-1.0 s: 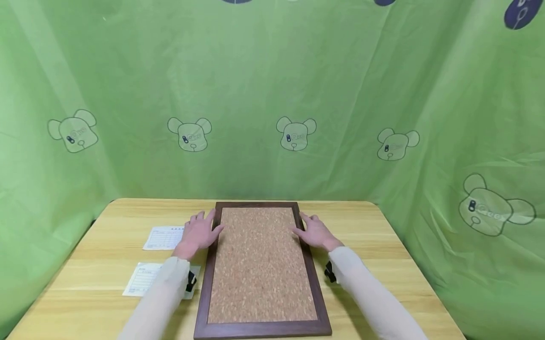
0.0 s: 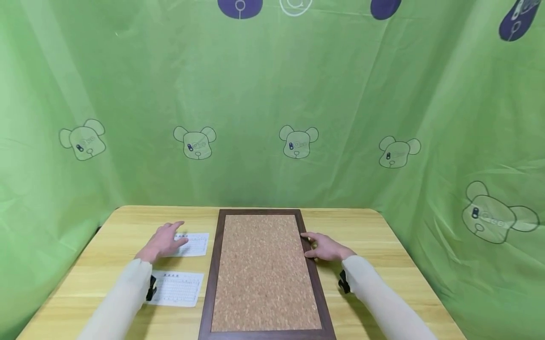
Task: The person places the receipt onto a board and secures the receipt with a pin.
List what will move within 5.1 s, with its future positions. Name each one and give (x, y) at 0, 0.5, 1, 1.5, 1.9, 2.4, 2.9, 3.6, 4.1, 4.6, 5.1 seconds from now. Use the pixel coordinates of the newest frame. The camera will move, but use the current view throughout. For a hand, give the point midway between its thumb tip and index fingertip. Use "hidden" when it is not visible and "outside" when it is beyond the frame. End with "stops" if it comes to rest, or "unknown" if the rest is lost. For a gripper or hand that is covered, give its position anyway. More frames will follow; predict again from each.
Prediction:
left hand: (201, 229) (188, 235) (181, 239) (180, 240) (181, 240) (181, 240) (178, 243) (181, 245) (178, 243) stops

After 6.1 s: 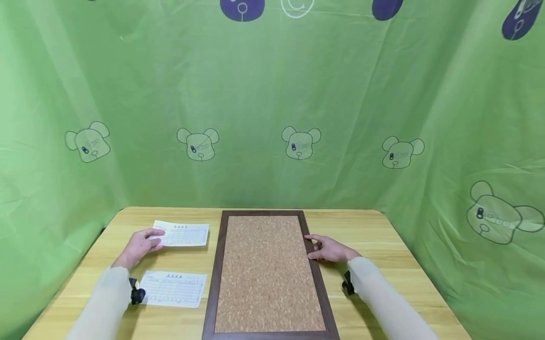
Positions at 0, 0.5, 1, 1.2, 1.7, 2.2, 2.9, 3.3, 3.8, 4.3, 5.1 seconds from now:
white paper receipt: (180, 234) (184, 232) (195, 227) (198, 229) (198, 231) (198, 232) (203, 231) (212, 230) (224, 228) (235, 228) (250, 228)
left hand: (178, 236) (182, 233) (193, 229) (195, 229) (195, 231) (195, 232) (200, 232) (209, 231) (221, 231) (229, 230) (245, 231)
right hand: (319, 244) (319, 244) (311, 238) (295, 233) (256, 229) (238, 231) (239, 230) (247, 228) (260, 226) (271, 225) (287, 226)

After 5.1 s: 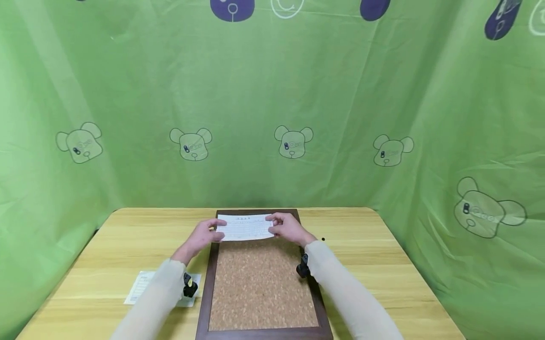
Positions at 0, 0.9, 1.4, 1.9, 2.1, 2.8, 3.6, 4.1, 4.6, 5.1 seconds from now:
white paper receipt: (244, 227) (253, 232) stops
left hand: (240, 229) (248, 232) (249, 238) (249, 238) (249, 238) (249, 237) stops
right hand: (280, 224) (287, 231) (287, 235) (287, 235) (288, 235) (287, 233) (287, 232) (287, 232) (285, 233) (282, 234)

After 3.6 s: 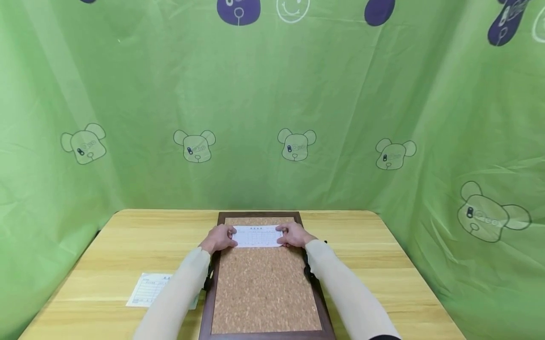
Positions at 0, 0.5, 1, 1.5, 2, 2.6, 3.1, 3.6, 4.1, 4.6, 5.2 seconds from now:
right hand: (289, 234) (289, 235) (288, 236) (284, 236) (286, 236) (288, 236) (290, 236) (293, 236) (312, 230) (331, 229) (344, 238)

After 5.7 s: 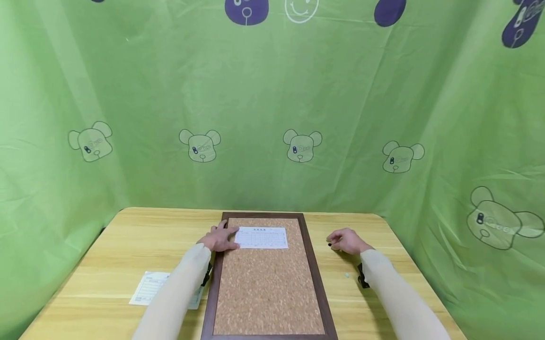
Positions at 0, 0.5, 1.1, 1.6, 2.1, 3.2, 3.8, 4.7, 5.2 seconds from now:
black push pin: (330, 244) (329, 244) (328, 243) (327, 244) (322, 240) (310, 233) (305, 232) (291, 231) (286, 231)
right hand: (342, 242) (341, 243) (340, 243) (340, 243) (337, 238) (324, 232) (318, 230) (304, 229) (299, 230)

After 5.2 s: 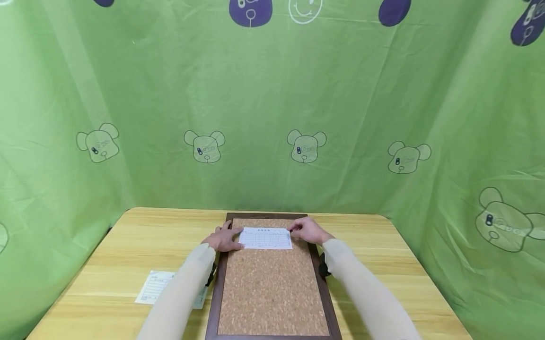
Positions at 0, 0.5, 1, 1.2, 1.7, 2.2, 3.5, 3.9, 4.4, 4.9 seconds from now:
black push pin: (290, 231) (284, 231) (276, 231) (273, 232) (269, 233) stops
right hand: (303, 231) (297, 231) (289, 231) (287, 231) (283, 231) stops

